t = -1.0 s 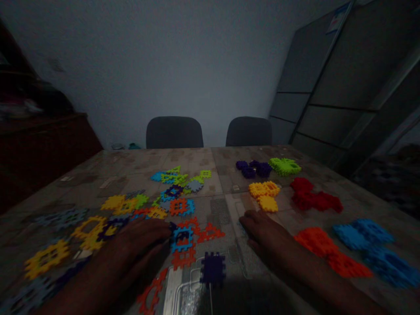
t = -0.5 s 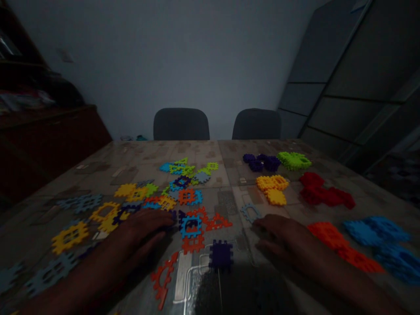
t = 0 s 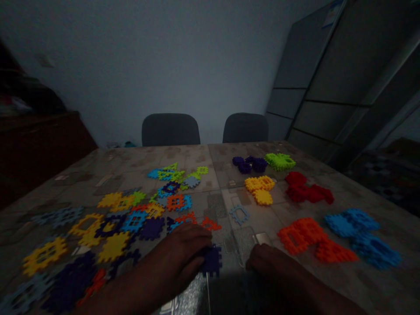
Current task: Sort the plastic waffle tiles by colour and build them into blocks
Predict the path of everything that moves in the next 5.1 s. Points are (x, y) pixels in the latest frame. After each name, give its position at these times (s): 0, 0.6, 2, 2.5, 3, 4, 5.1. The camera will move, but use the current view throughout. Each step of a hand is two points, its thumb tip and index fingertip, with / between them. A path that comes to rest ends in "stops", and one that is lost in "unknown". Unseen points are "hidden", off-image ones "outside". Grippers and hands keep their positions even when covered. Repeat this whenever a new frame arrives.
grey-blue window-grid square tile: (252, 282) (260, 202) hidden hidden (228, 198) stops
left hand: (201, 254)/(215, 244) (242, 239)/(243, 221) (246, 210)/(247, 181) unknown
right hand: (257, 297)/(247, 278) (261, 212)/(262, 202) (276, 197)/(264, 185) (272, 192)/(254, 182) unknown

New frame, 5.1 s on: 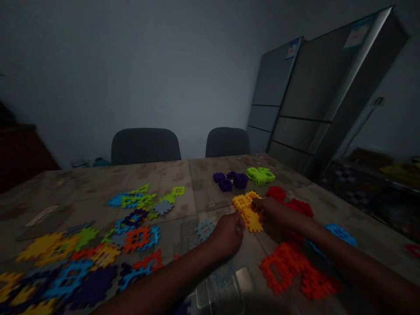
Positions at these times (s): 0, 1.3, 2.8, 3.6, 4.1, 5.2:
red square tile: hidden hidden (302, 217) (255, 223) (281, 195) (274, 192)
left hand: (241, 231)/(243, 228) (231, 226)/(237, 219) (231, 248)/(235, 242) unknown
right hand: (263, 217)/(252, 213) (262, 203)/(261, 192) (306, 233)/(297, 219) (259, 234)/(251, 208) (281, 192)/(286, 195) (272, 210)/(272, 212)

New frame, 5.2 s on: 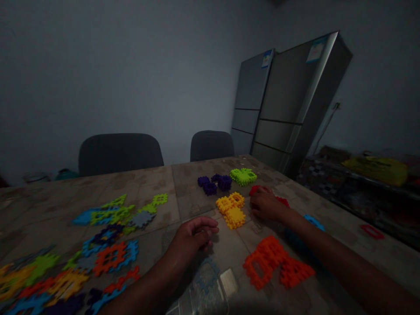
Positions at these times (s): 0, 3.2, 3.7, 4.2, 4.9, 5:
right hand: (255, 209)/(255, 211) (253, 187)/(255, 185) (249, 185)/(252, 184) outside/(149, 306) unknown

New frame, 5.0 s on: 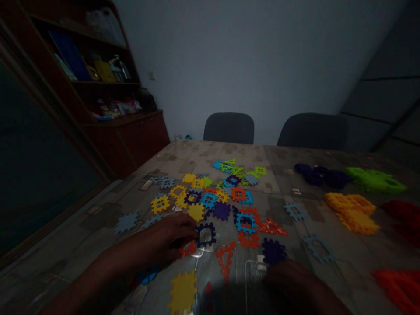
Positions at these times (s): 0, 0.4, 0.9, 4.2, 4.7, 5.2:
orange triangle tile: (187, 249) (185, 248) (202, 234) hidden (215, 281) (225, 273)
orange triangle tile: (226, 258) (226, 258) (226, 258) (243, 285) (250, 301) (257, 297)
left hand: (180, 251)/(201, 243) (182, 244)/(200, 239) (200, 233)/(201, 237) unknown
right hand: (276, 284)/(270, 294) (275, 285)/(266, 289) (275, 285)/(262, 285) (258, 292)/(253, 285) (267, 300)/(261, 299) (272, 297)/(269, 291)

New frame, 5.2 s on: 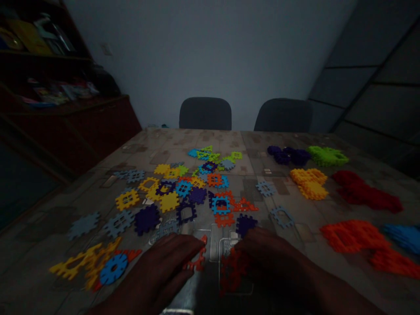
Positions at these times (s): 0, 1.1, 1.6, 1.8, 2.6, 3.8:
orange triangle tile: (198, 255) (197, 253) (209, 256) (221, 256) (234, 262) (229, 268)
left hand: (193, 268)/(205, 247) (195, 263)/(203, 240) (211, 261)/(210, 230) (222, 263)/(220, 230) (203, 242)/(210, 242) (210, 256)/(217, 260)
right hand: (243, 266)/(241, 261) (245, 260)/(241, 265) (234, 263)/(227, 251) (232, 262)/(232, 258) (248, 254)/(243, 248) (236, 282)/(226, 261)

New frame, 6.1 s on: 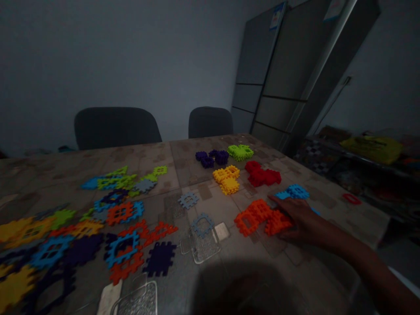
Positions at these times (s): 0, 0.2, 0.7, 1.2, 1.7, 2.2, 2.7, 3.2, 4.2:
orange triangle tile: (278, 221) (278, 222) (278, 221) (281, 223) (281, 223) (283, 224) (282, 223) (278, 225) (267, 230)
orange triangle tile: (278, 225) (278, 225) (278, 225) (281, 226) (281, 227) (283, 227) (282, 227) (278, 229) (267, 233)
orange triangle tile: (161, 231) (161, 231) (161, 231) (161, 231) (161, 231) (161, 231) (161, 231) (161, 231) (153, 236)
right hand: (279, 233)/(267, 199) (280, 232)/(267, 202) (279, 232)/(265, 207) (281, 233)/(268, 208) (283, 231)/(274, 223) (287, 237)/(276, 211) (284, 236)/(274, 213) (263, 240)/(247, 226) (167, 234)/(157, 237)

